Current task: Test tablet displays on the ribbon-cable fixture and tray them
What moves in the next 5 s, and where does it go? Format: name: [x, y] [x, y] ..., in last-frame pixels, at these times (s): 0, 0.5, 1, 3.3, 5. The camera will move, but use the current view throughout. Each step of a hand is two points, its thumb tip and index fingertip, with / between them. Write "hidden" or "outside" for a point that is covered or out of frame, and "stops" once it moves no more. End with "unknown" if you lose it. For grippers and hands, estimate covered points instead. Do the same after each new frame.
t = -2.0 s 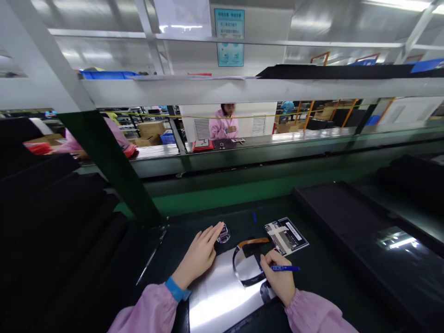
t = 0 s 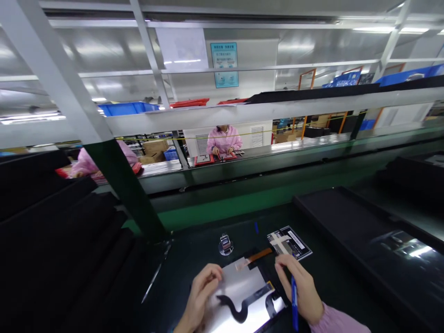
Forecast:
tablet display panel: [239, 301] [225, 294] [190, 228] [189, 202] [189, 202]
tablet display panel: [408, 265] [408, 265] [408, 265] outside [227, 298]
blue pen: [294, 302] [297, 303] [273, 224] hidden [274, 257]
left hand: [219, 275]/[221, 282] [204, 267]/[212, 262] [152, 255]/[160, 252] unknown
right hand: [276, 262]/[269, 261] [268, 276]/[271, 264] [244, 211]/[247, 202] unknown

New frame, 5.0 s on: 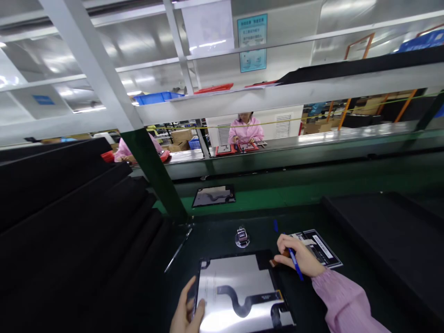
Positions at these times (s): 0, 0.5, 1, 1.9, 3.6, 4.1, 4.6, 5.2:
tablet display panel: [241, 294] [246, 294] [250, 296] [248, 291] hidden hidden [228, 290] [237, 268]
blue pen: [296, 264] [285, 270] [291, 270] [287, 277] [320, 246] [314, 249] [308, 247] [301, 268]
orange ribbon cable: [275, 262] [268, 258] [273, 259] [271, 268] [278, 252] [278, 252] [278, 252] hidden
right hand: [270, 256]/[286, 259] [268, 250]/[269, 261] [268, 254]/[273, 265] [267, 260]/[271, 271] [307, 232]/[305, 234] [303, 239]/[300, 241] [296, 235]/[297, 239] [281, 250]/[281, 236]

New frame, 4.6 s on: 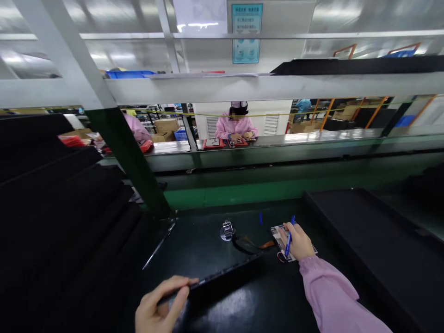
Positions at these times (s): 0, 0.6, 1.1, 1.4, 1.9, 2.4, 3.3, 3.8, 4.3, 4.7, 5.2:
tablet display panel: [212, 282] [224, 257] [223, 253] [224, 252] [225, 250] [225, 259] [230, 254] [223, 250] [222, 251] [219, 255] [217, 250]
blue pen: [289, 238] [283, 257] [266, 257] [265, 257] [270, 252] [274, 250] [289, 257] [289, 260] [306, 280] [245, 217] [270, 236]
clear protective film: hidden hidden hidden hidden hidden hidden [228, 263] [225, 266] [219, 268] [190, 250] [207, 247]
left hand: [189, 278]/[189, 276] [185, 245]/[189, 241] [194, 262]/[181, 242] [201, 257]/[182, 237] [197, 252]/[186, 232] [178, 236]/[180, 235] [190, 290]/[204, 270] [192, 275]/[194, 283] [194, 284]/[198, 284] [166, 289]/[194, 276] [152, 287]/[194, 269]
right hand: [279, 227]/[280, 230] [266, 241]/[266, 228] [257, 252]/[264, 229] [253, 254]/[264, 227] [257, 242]/[258, 220] [257, 235]/[273, 247] [267, 240]/[283, 254] [268, 256]/[285, 269] [266, 281]/[287, 315] [216, 209]/[242, 217] [240, 218]/[263, 230]

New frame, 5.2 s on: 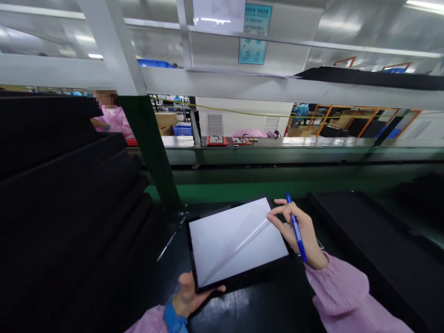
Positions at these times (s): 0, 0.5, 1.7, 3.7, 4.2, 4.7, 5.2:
tablet display panel: [237, 242] [237, 242] [238, 242] hidden hidden [254, 285] [248, 282]
blue pen: [296, 228] [292, 236] [296, 252] [301, 240] [300, 235] [321, 282] [316, 286]
clear protective film: [234, 239] [234, 227] [245, 216] hidden hidden hidden hidden
left hand: [182, 275]/[214, 260] [180, 263]/[216, 260] [192, 244]/[218, 250] unknown
right hand: [266, 212]/[288, 223] [274, 221]/[287, 230] [278, 233]/[288, 247] [295, 233]/[289, 226] [294, 229]/[291, 230] [298, 273]/[321, 287] [295, 261]/[297, 277]

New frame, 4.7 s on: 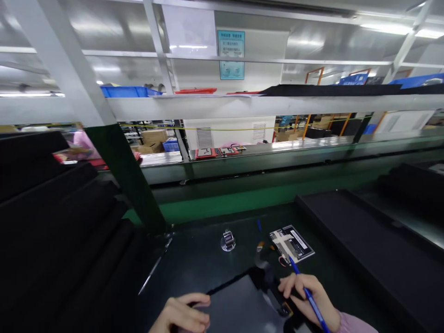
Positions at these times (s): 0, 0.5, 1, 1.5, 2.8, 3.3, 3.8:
tablet display panel: [239, 307] [237, 304] [237, 307] [237, 307] [244, 297] [243, 291] hidden
blue pen: [307, 292] [305, 297] [293, 281] [293, 279] [302, 296] hidden hidden
left hand: [198, 326]/[202, 323] [184, 302]/[213, 299] [215, 255]/[229, 232] [220, 252]/[231, 233] [231, 308]/[231, 300] [206, 287]/[198, 259] [160, 270]/[174, 250]
right hand: [283, 287]/[308, 298] [282, 272]/[287, 290] [269, 264]/[277, 282] [267, 265]/[282, 283] [285, 274]/[276, 263] unknown

